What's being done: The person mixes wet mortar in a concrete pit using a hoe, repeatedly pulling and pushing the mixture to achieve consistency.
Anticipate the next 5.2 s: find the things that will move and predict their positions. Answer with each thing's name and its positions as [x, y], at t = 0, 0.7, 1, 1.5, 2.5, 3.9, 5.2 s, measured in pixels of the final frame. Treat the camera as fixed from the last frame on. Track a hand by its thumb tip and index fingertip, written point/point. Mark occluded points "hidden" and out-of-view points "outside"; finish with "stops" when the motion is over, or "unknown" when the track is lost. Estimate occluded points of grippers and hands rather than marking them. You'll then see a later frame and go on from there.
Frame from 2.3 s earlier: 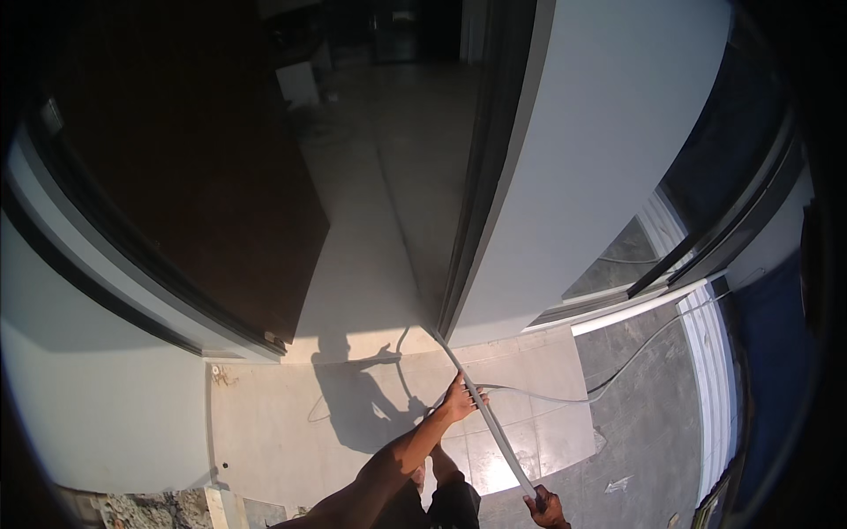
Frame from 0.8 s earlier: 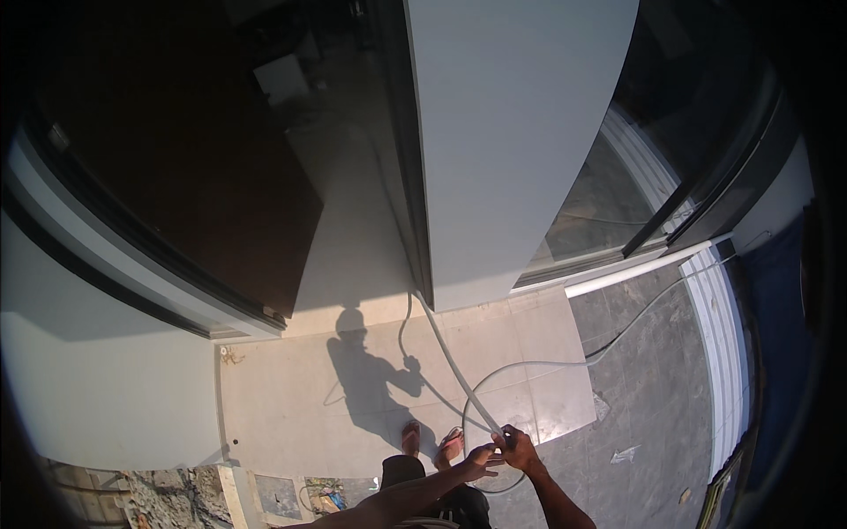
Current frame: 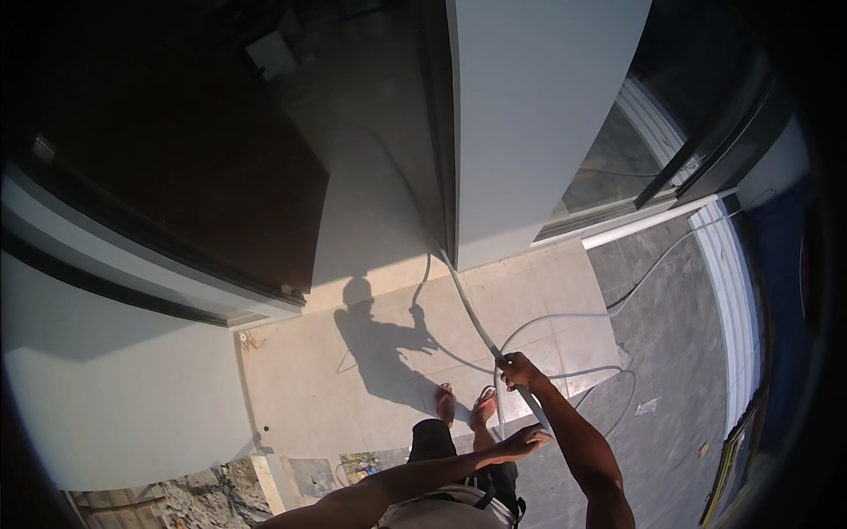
long grey-blue water hose: [491, 348] [512, 385] [489, 377] [545, 424] [692, 389] [752, 254] [757, 222]
left hand: [544, 434]/[550, 419] [541, 420]/[544, 419] [485, 392]/[499, 396] [436, 327]/[452, 333] [536, 324]/[543, 328] [753, 264]/[748, 257] [761, 236]/[759, 238]
right hand: [493, 366]/[499, 375] [540, 379]/[531, 389] [507, 399]/[507, 397] [612, 482]/[616, 481] [727, 412]/[729, 409] [759, 364]/[757, 364] [782, 223]/[780, 222]

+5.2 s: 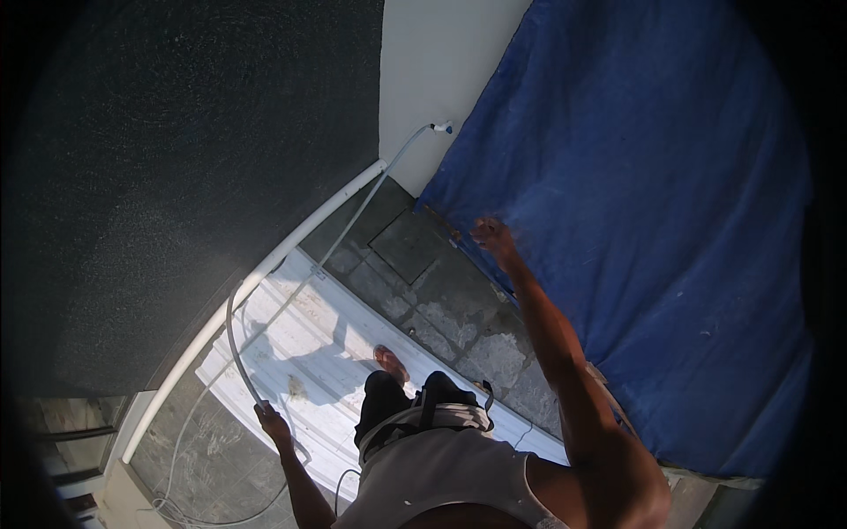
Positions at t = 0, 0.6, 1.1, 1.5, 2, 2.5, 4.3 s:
long grey-blue water hose: [241, 370] [292, 403] [311, 343] [320, 327] [304, 309] [307, 400] outside
left hand: [264, 403]/[268, 404] [305, 431]/[302, 438] [344, 421]/[349, 428] [343, 405]/[346, 417] [332, 398]/[334, 409] [344, 408]/[347, 416] outside
right hand: [478, 219]/[475, 217] [454, 139]/[442, 150] [434, 136]/[443, 144] [413, 152]/[417, 148] [415, 148]/[419, 143] [465, 147]/[453, 153] outside

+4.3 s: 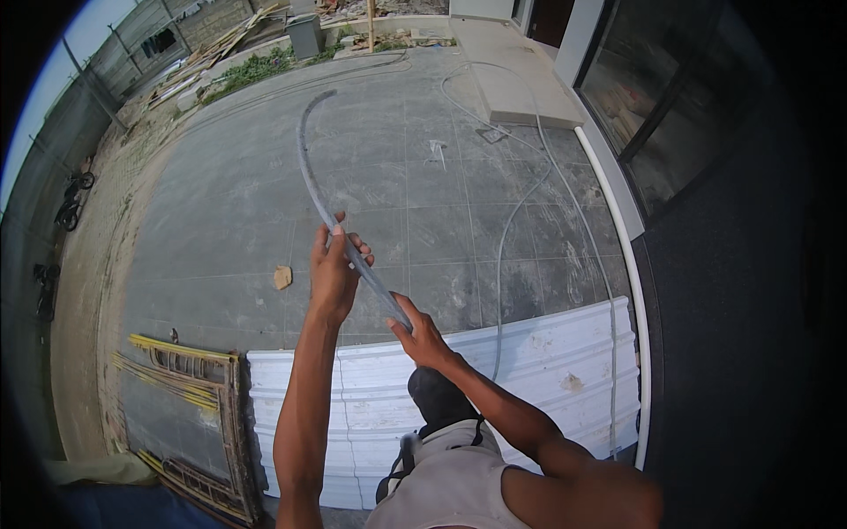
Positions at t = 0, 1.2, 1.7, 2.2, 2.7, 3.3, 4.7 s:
long grey-blue water hose: [371, 278] [249, 69] [228, 51] [226, 40] [228, 28] [233, 21] [244, 17]
left hand: [339, 228]/[345, 217] [191, 236]/[191, 242] [204, 176]/[205, 180] [181, 111]/[181, 113] [203, 117]/[205, 122] [187, 84]/[186, 87] [203, 71]/[204, 73]
right hand: [389, 323]/[390, 295] [248, 72]/[252, 69] [225, 53]/[227, 52] [222, 31]/[223, 31] [225, 17]/[226, 17] [231, 11]/[232, 10] [242, 19]/[245, 19]

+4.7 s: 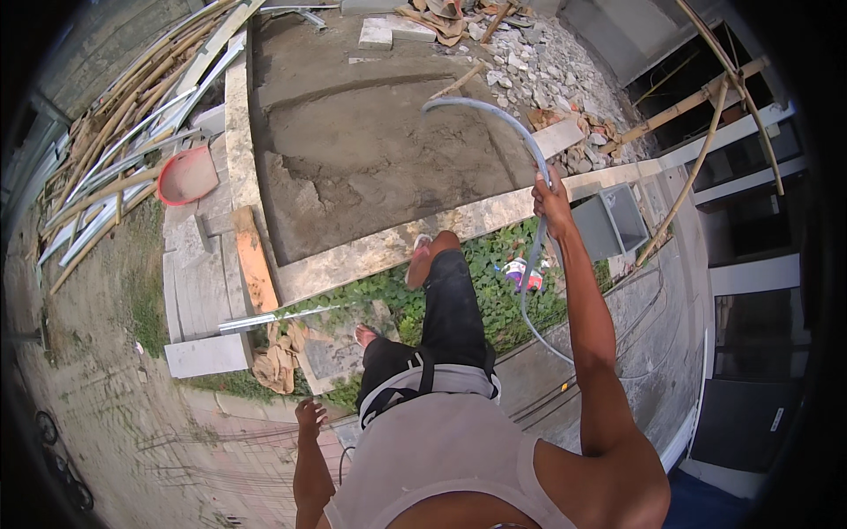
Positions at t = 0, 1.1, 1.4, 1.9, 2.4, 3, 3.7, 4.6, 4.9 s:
long grey-blue water hose: [536, 155] [451, 129] [431, 147] [413, 168] [412, 162] [423, 171] [521, 159] [511, 151] [493, 149]
left hand: [312, 401]/[312, 397] [323, 409]/[321, 403] [318, 398]/[315, 392] [318, 401]/[315, 395] [319, 393]/[316, 388] [318, 394]/[316, 389] [313, 390]/[310, 384] [313, 387]/[310, 382] [320, 385]/[317, 378]
right hand: [536, 174]/[532, 165] [460, 152]/[452, 143] [441, 167]/[432, 160] [421, 186]/[411, 178] [421, 185]/[410, 174] [430, 191]/[420, 179] [520, 176]/[515, 167] [511, 172]/[506, 163] [495, 170]/[487, 161]

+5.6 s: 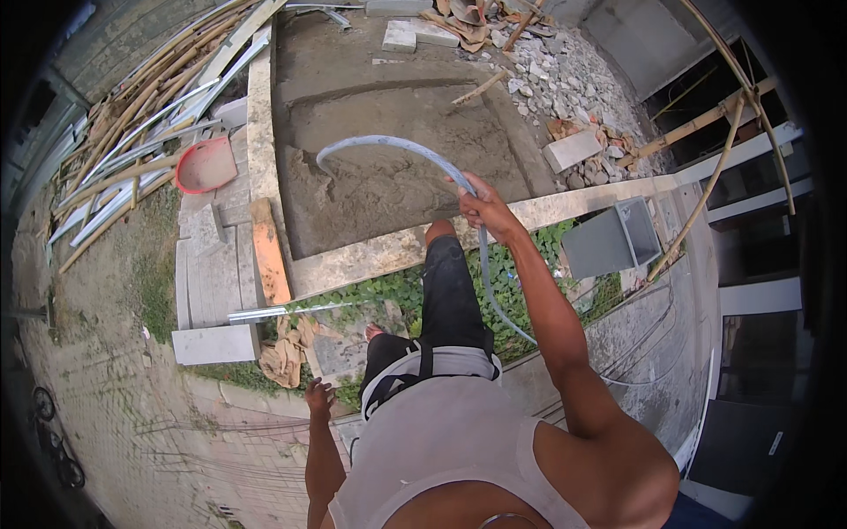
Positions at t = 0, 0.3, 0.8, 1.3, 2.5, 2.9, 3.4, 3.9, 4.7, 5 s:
long grey-blue water hose: [450, 169] [440, 173] [422, 175] [429, 178] [424, 167] [479, 170] [560, 168] [568, 137] [587, 131] [593, 129]
right hand: [459, 193]/[448, 182] [447, 195]/[438, 184] [429, 193]/[416, 181] [436, 199]/[426, 187] [432, 186]/[423, 174] [481, 192]/[476, 181] [556, 184]/[553, 177] [562, 149]/[561, 144] [579, 139]/[580, 133] [585, 137]/[585, 132]

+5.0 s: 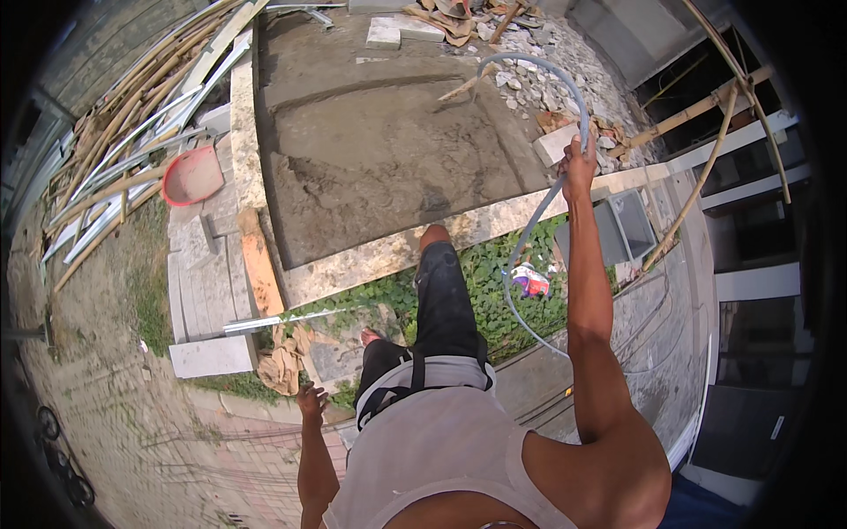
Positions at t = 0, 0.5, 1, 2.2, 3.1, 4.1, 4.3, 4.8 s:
long grey-blue water hose: [584, 126] [548, 130] [459, 155] [460, 205] [347, 345] [624, 406] stops
left hand: [316, 388]/[311, 382] [317, 390]/[314, 385] [320, 392]/[317, 386] [317, 416]/[313, 408] [434, 518]/[425, 514] [491, 490]/[487, 494] [527, 479]/[523, 480] [615, 457]/[612, 456]
right hand: [575, 135]/[575, 129] [538, 147]/[538, 138] [454, 177]/[450, 164] [454, 229]/[454, 216] [389, 405]/[382, 379] outside outside outside

